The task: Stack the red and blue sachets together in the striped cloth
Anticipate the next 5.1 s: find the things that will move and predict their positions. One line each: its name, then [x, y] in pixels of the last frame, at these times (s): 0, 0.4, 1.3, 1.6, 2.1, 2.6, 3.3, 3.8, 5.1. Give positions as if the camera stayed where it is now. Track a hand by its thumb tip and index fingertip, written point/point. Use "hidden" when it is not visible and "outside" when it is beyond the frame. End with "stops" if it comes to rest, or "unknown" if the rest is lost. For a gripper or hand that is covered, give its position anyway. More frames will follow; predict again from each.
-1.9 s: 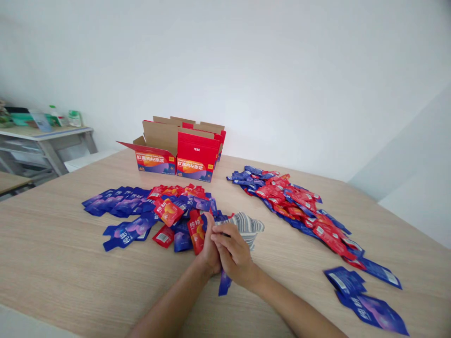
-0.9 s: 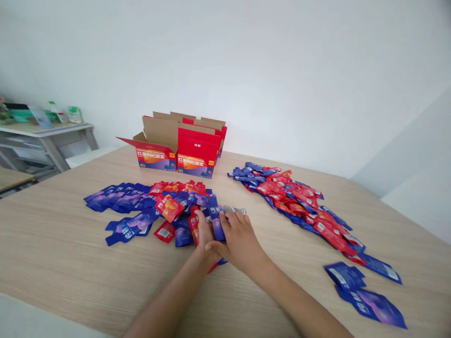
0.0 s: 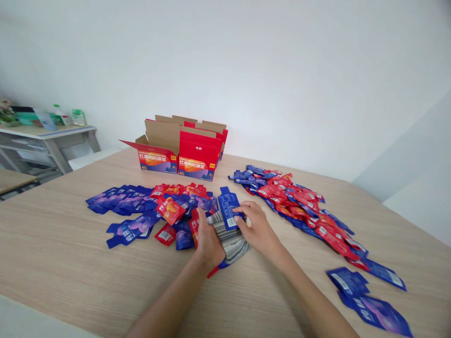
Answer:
grey striped cloth: [230, 238] [227, 237] [220, 216] [219, 217] [221, 216] [237, 220] [232, 219] [245, 259] [252, 251]
blue sachet: [229, 208] [229, 213] [227, 241] [232, 245] [231, 245] [222, 222] [214, 217] [246, 213] hidden
blue sachet: [378, 314] [378, 314] [378, 314] [378, 314] [378, 314] [378, 314] [378, 314] [378, 314] [387, 318]
left hand: [204, 207]/[233, 205] [203, 208]/[231, 203] [194, 207]/[220, 201] [192, 205]/[214, 199] [194, 206]/[224, 201] [203, 210]/[231, 207] [196, 211]/[229, 205] [224, 218]/[250, 220] [243, 232]/[260, 233]
right hand: [235, 216]/[233, 212] [227, 226]/[220, 208] [219, 264]/[212, 222] [229, 263]/[217, 233] [227, 266]/[218, 236] [221, 239]/[219, 212] [215, 246]/[214, 219] [245, 207]/[248, 189] [320, 255]/[348, 261]

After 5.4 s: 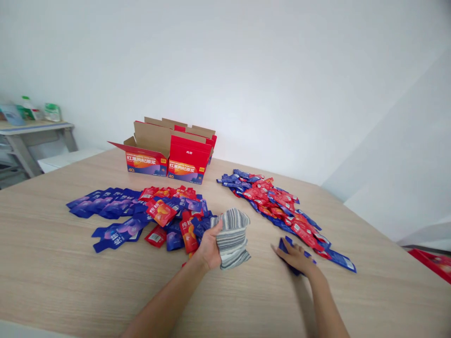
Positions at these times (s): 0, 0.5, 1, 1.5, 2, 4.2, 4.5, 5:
grey striped cloth: [232, 238] [224, 233] [221, 233] [205, 224] [209, 227] [210, 210] [211, 230] [219, 246]
blue sachet: [289, 250] [251, 225] [240, 212] [214, 207] [217, 205] hidden [224, 220] [219, 224]
blue sachet: [301, 262] [290, 253] [279, 244] [267, 234] stops
left hand: [223, 220]/[239, 221] [209, 212]/[224, 211] [210, 211]/[221, 207] [196, 205]/[212, 201] [199, 207]/[217, 202] [178, 207]/[199, 199] [201, 208]/[220, 205] [200, 208]/[218, 205]
right hand: [273, 246]/[283, 239] [244, 222]/[247, 208] [242, 193]/[239, 190] [208, 208]/[206, 199] [212, 214]/[209, 198] [191, 239]/[188, 214] [223, 208]/[218, 193] [218, 214]/[211, 208]

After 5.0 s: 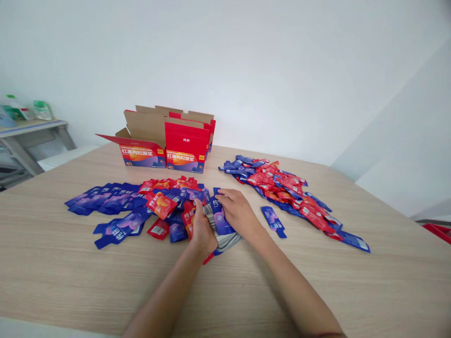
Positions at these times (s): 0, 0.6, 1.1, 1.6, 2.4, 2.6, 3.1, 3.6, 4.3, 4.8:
grey striped cloth: [223, 236] [206, 206] [226, 234] [214, 200] [217, 236] [215, 233] [213, 231] [202, 200] [215, 207] [210, 219]
blue sachet: [221, 214] [208, 209] [217, 200] [201, 214] [209, 201] [207, 196] [202, 192] hidden hidden hidden
blue sachet: [273, 221] [273, 221] [273, 221] [273, 221] [273, 221] [273, 221] [273, 221] [272, 221] [202, 206] [212, 193]
left hand: [200, 198]/[220, 194] [186, 195]/[209, 189] [195, 199]/[221, 194] [178, 199]/[200, 189] [208, 198]/[222, 202] [207, 196]/[221, 201] [201, 198]/[210, 200] [172, 192]/[189, 183] [187, 193]/[205, 191] [196, 196]/[216, 188]
right hand: [219, 203]/[212, 197] [203, 220]/[204, 199] [211, 213]/[213, 190] [189, 243]/[196, 202] [210, 207]/[202, 197] [212, 200]/[207, 191] [218, 196]/[210, 202] [263, 205]/[267, 202] [207, 229]/[204, 212] [210, 207]/[208, 190]

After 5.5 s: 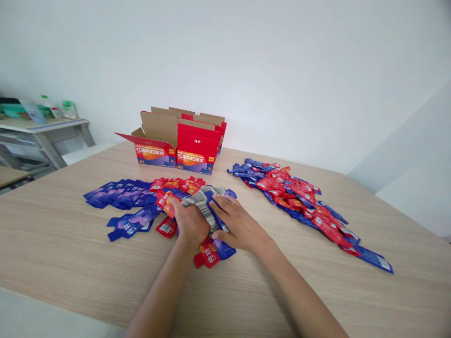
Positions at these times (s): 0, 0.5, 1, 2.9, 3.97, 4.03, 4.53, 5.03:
grey striped cloth: [204, 206] [207, 198] [206, 198] [234, 235] [227, 230] [226, 230] [208, 194] [189, 192]
blue sachet: [216, 208] hidden hidden [237, 215] [235, 194] [227, 195] [209, 209] [216, 211]
left hand: [180, 194]/[201, 185] [181, 196]/[210, 186] [172, 198]/[193, 188] [221, 204]/[238, 202] unknown
right hand: [209, 237]/[209, 204] [214, 231]/[204, 207] [216, 233]/[195, 214] [238, 194]/[234, 194] [235, 200]/[229, 191] [230, 202]/[225, 192] [202, 229]/[204, 200] [225, 203]/[216, 192]

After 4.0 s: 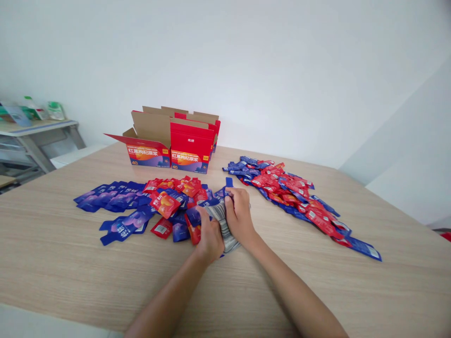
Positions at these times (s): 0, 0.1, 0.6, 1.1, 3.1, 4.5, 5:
grey striped cloth: [221, 229] [221, 228] [202, 194] [182, 192] hidden [256, 188] [236, 200]
blue sachet: [229, 192] [220, 193] [202, 209] [210, 210] [201, 213] [201, 213] hidden
right hand: [228, 198]/[223, 189] [223, 201]/[218, 191] [196, 229]/[198, 199] [219, 202]/[211, 191] unknown

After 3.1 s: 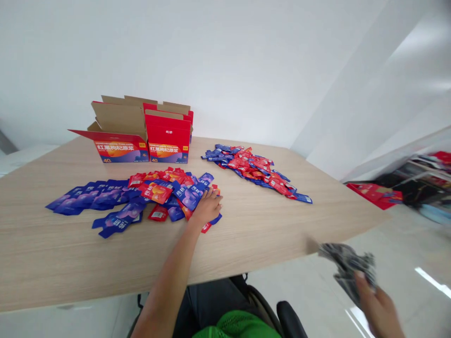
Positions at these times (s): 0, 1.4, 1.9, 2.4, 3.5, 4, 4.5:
grey striped cloth: hidden [233, 167] [219, 178] [206, 190] [198, 191] [188, 189] [196, 190]
red sachet: hidden hidden hidden [275, 181] [205, 183] [198, 183] [200, 178]
left hand: [220, 206]/[222, 199] [218, 187]/[222, 191] unknown

